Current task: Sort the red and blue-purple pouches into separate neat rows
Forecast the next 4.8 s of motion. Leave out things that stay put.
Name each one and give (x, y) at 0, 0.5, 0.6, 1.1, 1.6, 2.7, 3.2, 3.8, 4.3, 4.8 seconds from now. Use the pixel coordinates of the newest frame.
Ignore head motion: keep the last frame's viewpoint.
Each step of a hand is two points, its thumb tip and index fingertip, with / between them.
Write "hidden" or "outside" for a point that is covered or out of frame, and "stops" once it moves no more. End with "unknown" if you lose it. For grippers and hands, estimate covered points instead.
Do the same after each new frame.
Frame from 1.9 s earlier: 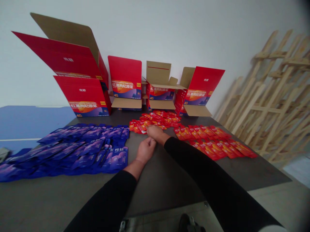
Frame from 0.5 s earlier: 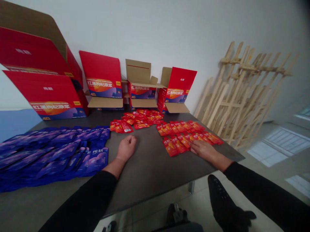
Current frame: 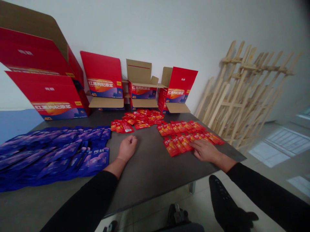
red pouch: (127, 127) (127, 127) (127, 127) (127, 127) (155, 121) hidden (196, 141) hidden hidden hidden
red pouch: (142, 126) (142, 126) (142, 126) (142, 126) (142, 126) (142, 126) (142, 126) (142, 126) (140, 126) (138, 130)
right hand: (193, 149)/(188, 145) (145, 136)/(145, 135) (133, 135)/(134, 131) (131, 131)/(131, 129) (158, 123)/(158, 125) unknown

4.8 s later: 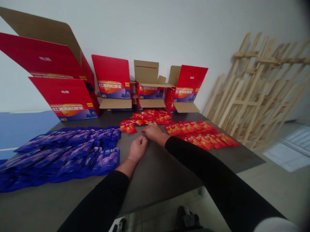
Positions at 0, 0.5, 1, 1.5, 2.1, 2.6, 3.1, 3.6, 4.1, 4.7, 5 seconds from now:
red pouch: (146, 130) (179, 131) (219, 139) (217, 140) (215, 141) hidden hidden hidden hidden hidden hidden
red pouch: hidden hidden hidden hidden hidden hidden hidden hidden (161, 118) (154, 135) (154, 142)
left hand: (145, 138)/(143, 145) (144, 138)/(143, 144) (144, 138)/(143, 144) (144, 137)/(142, 144) (145, 138)/(142, 144) (145, 138)/(143, 144) (145, 139)/(143, 145) (145, 139)/(143, 146) (145, 139)/(143, 145) (151, 135)/(156, 138) (157, 143)/(156, 142)
right hand: (146, 133)/(146, 134) (181, 134)/(177, 131) (221, 145)/(219, 142) (220, 145)/(217, 142) (224, 145)/(218, 142) (197, 133)/(192, 131) (161, 127)/(162, 123) unknown

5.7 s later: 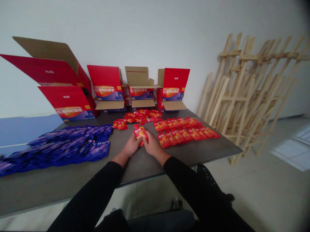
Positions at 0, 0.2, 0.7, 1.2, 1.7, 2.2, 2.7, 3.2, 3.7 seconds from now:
red pouch: (141, 135) (142, 134) (142, 134) (195, 125) (204, 132) stops
left hand: (145, 136)/(144, 134) (146, 136)/(144, 135) (142, 135)/(144, 138) (143, 137)/(146, 140) (144, 138)/(147, 141) (146, 138)/(148, 142) (146, 138)/(145, 141) (148, 141)/(145, 145) (149, 142)/(147, 146)
right hand: (143, 139)/(144, 131) (146, 138)/(146, 130) (143, 141)/(145, 130) (193, 127)/(195, 121) (201, 132)/(203, 129) (201, 133)/(204, 131) (180, 128)/(181, 125) (147, 125)/(147, 126) (144, 122)/(144, 123)

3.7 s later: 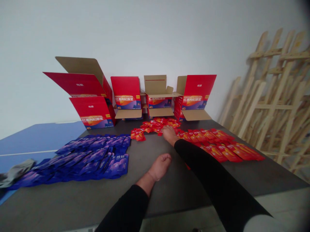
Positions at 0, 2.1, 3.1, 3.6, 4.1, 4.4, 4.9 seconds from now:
red pouch: (161, 131) (223, 148) (218, 150) hidden hidden hidden hidden
red pouch: hidden (163, 133) (163, 133) (163, 133) (162, 133) (165, 133) (171, 149)
left hand: (173, 159)/(169, 163) (167, 161)/(173, 149) (167, 159)/(173, 153) (166, 163)/(171, 164) (168, 165)/(175, 167) (168, 164)/(173, 165) (165, 149)/(162, 143)
right hand: (163, 132)/(162, 133) (222, 150)/(224, 144) (216, 145)/(222, 143) (171, 139)/(174, 142) (161, 136)/(163, 136) (163, 134)/(164, 135) (173, 142)/(177, 145)

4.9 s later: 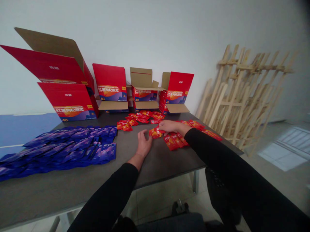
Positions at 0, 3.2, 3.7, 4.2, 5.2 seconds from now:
red pouch: hidden (158, 122) (150, 124) (151, 123) (157, 136)
left hand: (150, 136)/(148, 132) (155, 151)/(158, 150) (153, 149)/(155, 150) (151, 143)/(153, 143) (159, 138)/(159, 138)
right hand: (158, 130)/(161, 131) (169, 125)/(167, 125) (146, 122)/(147, 122) (152, 121)/(152, 121) (160, 138)/(160, 135)

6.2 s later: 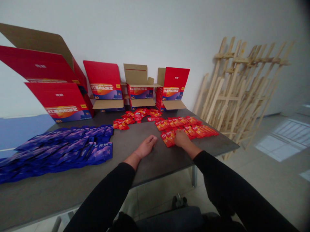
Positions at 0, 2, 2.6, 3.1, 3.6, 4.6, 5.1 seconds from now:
red pouch: (155, 119) (147, 130) (148, 132) (153, 129) (178, 133) hidden hidden
left hand: (157, 137)/(158, 142) (142, 129)/(146, 130) (149, 129)/(155, 130) (147, 130)/(157, 130) (149, 131)/(155, 130) (145, 134)/(145, 138) (146, 136)/(145, 141)
right hand: (176, 138)/(176, 135) (147, 138)/(145, 138) (150, 139)/(148, 128) (151, 133)/(151, 123) (178, 135)/(180, 129) (160, 126)/(161, 126) (139, 122)/(142, 123)

